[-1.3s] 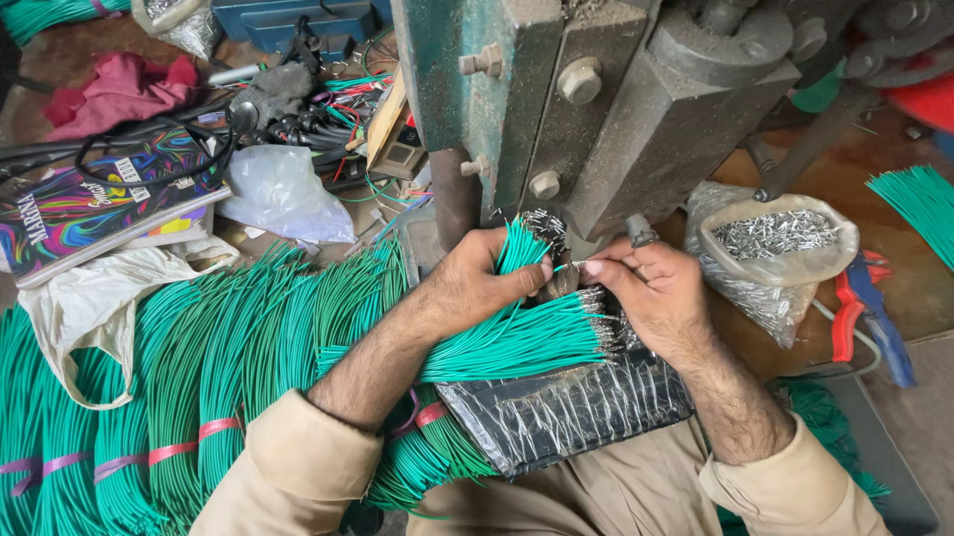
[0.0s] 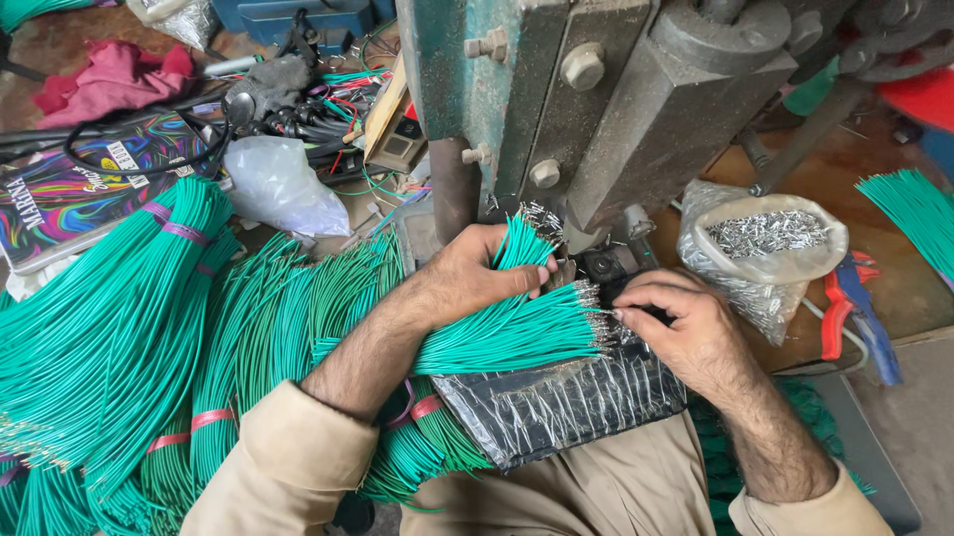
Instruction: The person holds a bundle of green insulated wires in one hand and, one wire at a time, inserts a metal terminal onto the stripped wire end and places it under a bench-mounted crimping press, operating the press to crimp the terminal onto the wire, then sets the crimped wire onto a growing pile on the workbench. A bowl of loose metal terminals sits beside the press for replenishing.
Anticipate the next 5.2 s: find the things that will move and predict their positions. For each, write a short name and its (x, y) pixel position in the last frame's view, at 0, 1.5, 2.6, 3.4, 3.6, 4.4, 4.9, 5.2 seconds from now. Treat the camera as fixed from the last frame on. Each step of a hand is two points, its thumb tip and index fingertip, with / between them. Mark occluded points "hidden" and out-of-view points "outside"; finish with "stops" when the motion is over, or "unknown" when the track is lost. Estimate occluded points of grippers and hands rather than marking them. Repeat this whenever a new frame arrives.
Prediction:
small metal terminal: (607, 311) (565, 263) hidden hidden hidden hidden hidden hidden
left hand: (546, 279)/(552, 271) (544, 271)/(540, 274) (543, 270)/(543, 269) (534, 270)/(539, 266) (536, 272)/(538, 268) (535, 268)/(532, 270) (538, 272)/(526, 279) (537, 276)/(531, 270)
right hand: (623, 317)/(621, 305) (580, 267)/(576, 265) (589, 261)/(589, 255) (578, 264)/(576, 259) (580, 263)/(577, 258) (580, 266)/(578, 262) (642, 293)/(631, 281) (636, 313)/(634, 300)

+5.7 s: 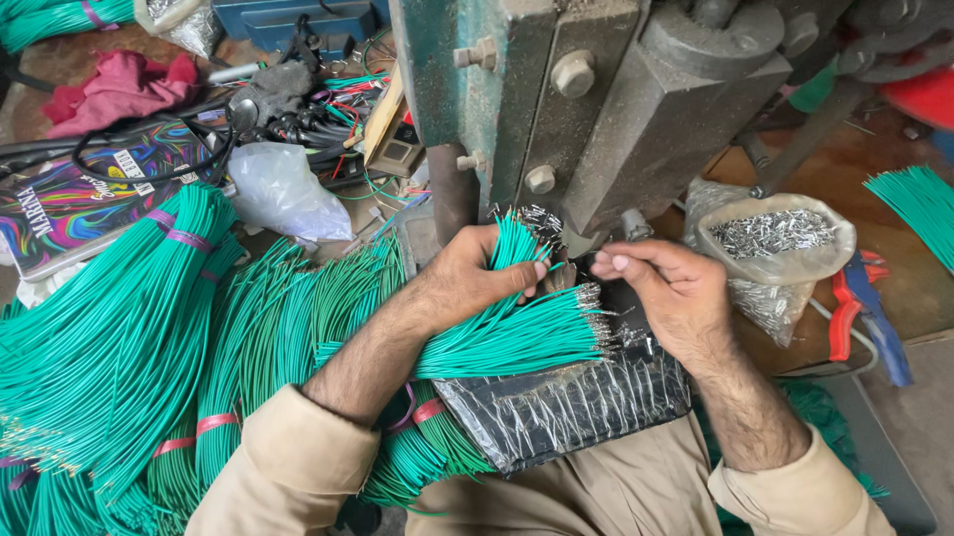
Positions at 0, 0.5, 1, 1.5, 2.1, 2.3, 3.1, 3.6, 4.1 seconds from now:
small metal terminal: (595, 259) (579, 259) (571, 263) (570, 265) hidden hidden hidden hidden hidden
small metal terminal: hidden hidden hidden hidden hidden (626, 297) (574, 262) stops
right hand: (617, 268)/(609, 256) (593, 262)/(587, 258) (581, 268)/(578, 265) (583, 266)/(581, 264) (641, 317)/(632, 300) (640, 298)/(633, 286) (586, 266)/(582, 264) stops

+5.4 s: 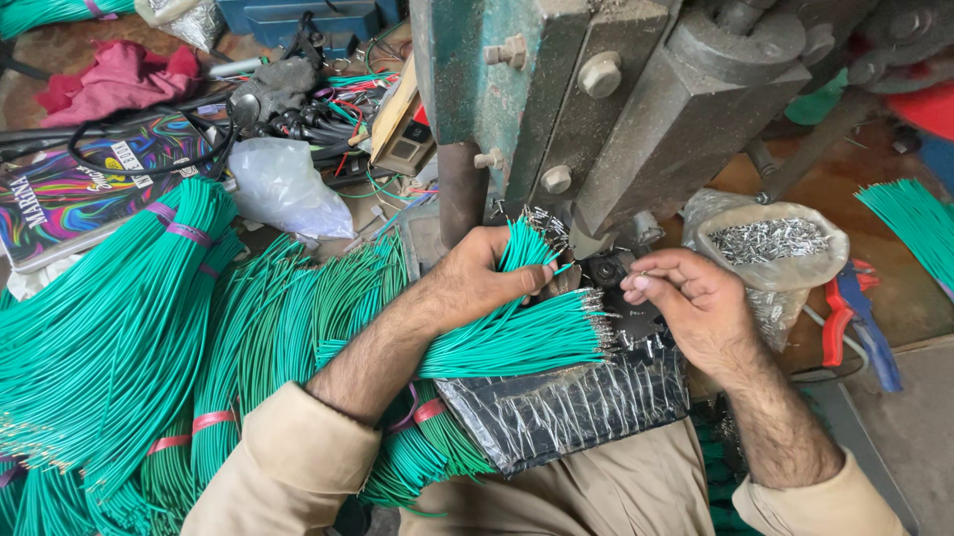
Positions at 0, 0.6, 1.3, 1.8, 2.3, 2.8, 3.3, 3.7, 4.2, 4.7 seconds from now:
small metal terminal: (628, 277) (574, 263) (582, 278) hidden hidden hidden hidden hidden hidden hidden
small metal terminal: hidden hidden hidden (623, 283) (573, 263) (576, 277) hidden hidden hidden hidden
small metal terminal: hidden hidden hidden hidden hidden hidden (613, 313) (604, 263) (568, 266) (568, 264)
right hand: (645, 281)/(635, 268) (584, 268)/(579, 264) (598, 285)/(588, 270) (633, 285)/(624, 280) (583, 268)/(580, 265) (591, 286)/(582, 272) (625, 313)/(624, 297) (621, 265)/(615, 257) (582, 271)/(577, 265) (578, 270)/(575, 267)

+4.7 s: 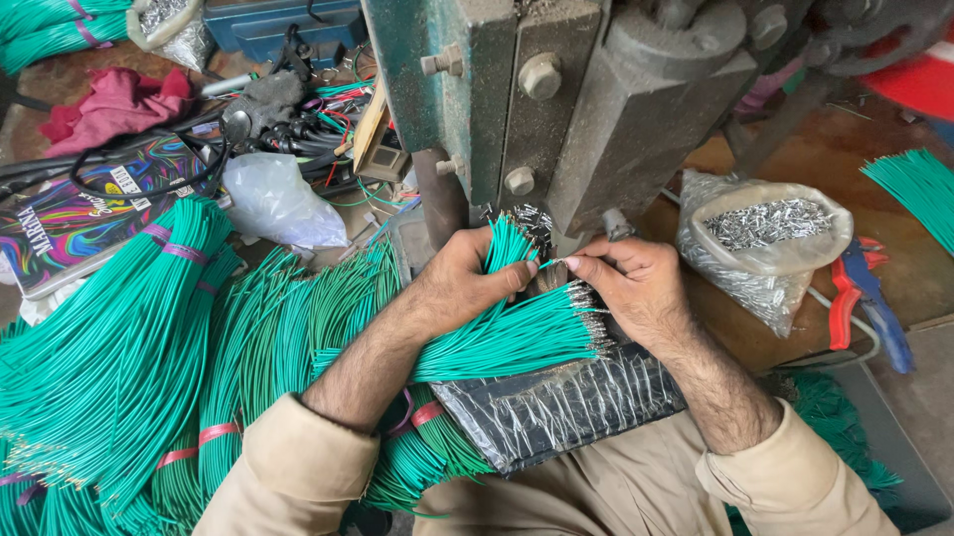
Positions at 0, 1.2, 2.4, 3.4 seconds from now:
small metal terminal: hidden (573, 258) (591, 291) hidden
left hand: (531, 273)/(529, 273) (539, 278)/(537, 269) (542, 284)/(537, 273) (550, 284)/(548, 274)
right hand: (576, 265)/(572, 261) (597, 265)/(592, 254) (613, 300)/(600, 284) (638, 281)/(631, 276)

